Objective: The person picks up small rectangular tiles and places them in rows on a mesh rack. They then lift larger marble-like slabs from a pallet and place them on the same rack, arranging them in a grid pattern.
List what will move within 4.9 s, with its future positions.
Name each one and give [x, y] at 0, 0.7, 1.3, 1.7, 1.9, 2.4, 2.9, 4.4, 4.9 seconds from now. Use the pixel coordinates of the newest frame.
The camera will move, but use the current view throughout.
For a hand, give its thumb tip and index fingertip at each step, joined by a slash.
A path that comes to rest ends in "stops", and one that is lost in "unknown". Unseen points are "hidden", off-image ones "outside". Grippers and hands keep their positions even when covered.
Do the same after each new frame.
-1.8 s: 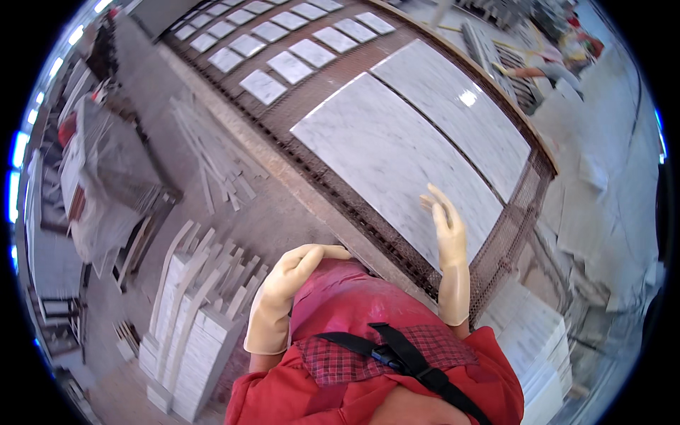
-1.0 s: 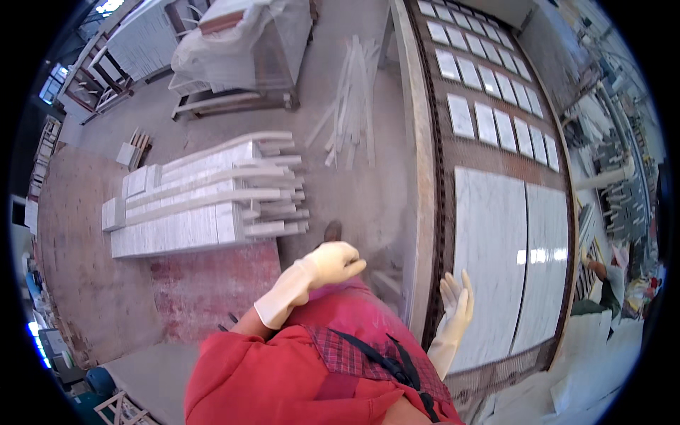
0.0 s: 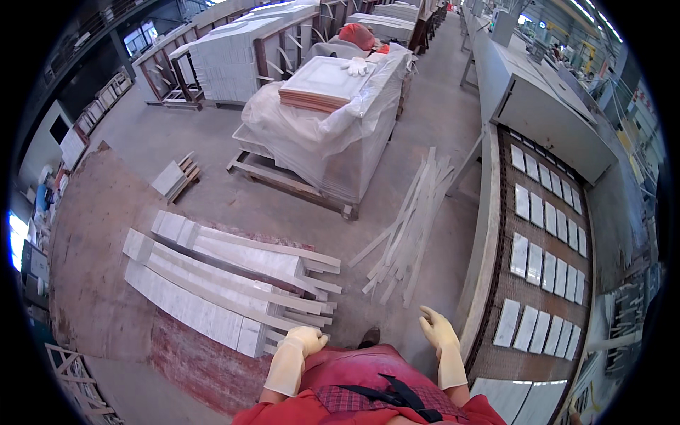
left hand: [326, 338]/[320, 339] [332, 256]/[328, 257] [339, 248]/[337, 242] [341, 250]/[340, 245] [340, 251]/[339, 246] [346, 244]/[344, 244] [334, 208]/[331, 211] [216, 156]/[217, 161] [187, 140]/[188, 144]
right hand: [422, 319]/[423, 307] [443, 332]/[442, 323] [443, 328]/[443, 321] [442, 330]/[438, 321] [444, 331]/[439, 320] [452, 312]/[448, 301] [443, 234]/[442, 233] [325, 143]/[331, 147] [265, 140]/[269, 145]

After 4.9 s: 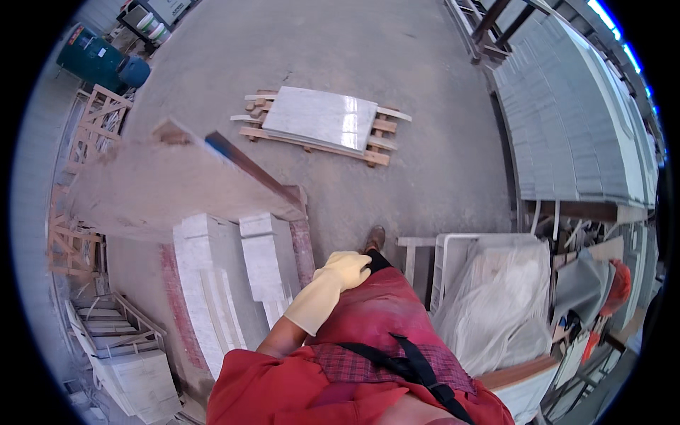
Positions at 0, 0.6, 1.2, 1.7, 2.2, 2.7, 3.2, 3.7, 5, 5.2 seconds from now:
left hand: [367, 270]/[366, 260] [351, 158]/[349, 155] [335, 109]/[334, 111] [292, 126]/[285, 128] [277, 119]/[265, 116] [271, 118]/[264, 121] [274, 115]/[264, 115] [266, 116]/[260, 121] stops
right hand: [431, 337]/[430, 334] [450, 188]/[447, 187] [434, 136]/[433, 140] [387, 123]/[386, 128] [370, 128]/[374, 137] [369, 129]/[372, 137] [367, 128]/[369, 134] [368, 127]/[368, 134] [371, 127]/[371, 135] [373, 128]/[372, 135]

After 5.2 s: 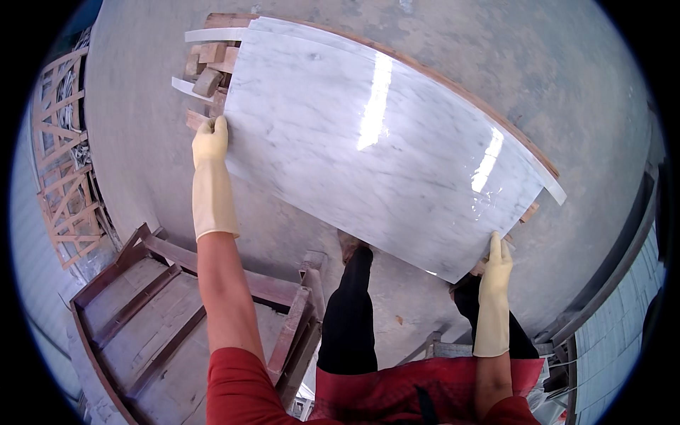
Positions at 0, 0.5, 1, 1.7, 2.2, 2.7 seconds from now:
large white polished marble slab: [379, 147] [365, 148] [369, 153] [408, 185] [415, 187] [412, 267]
left hand: [220, 118]/[216, 124] [230, 137]/[228, 140] [233, 146]/[221, 146] [264, 206]/[268, 208] [264, 181]/[269, 193] [232, 268]/[251, 269]
right hand: [497, 234]/[485, 238] [510, 228]/[501, 230] [525, 216]/[519, 215] [551, 193]/[542, 196] [538, 186]/[532, 201] [564, 243]/[549, 249]

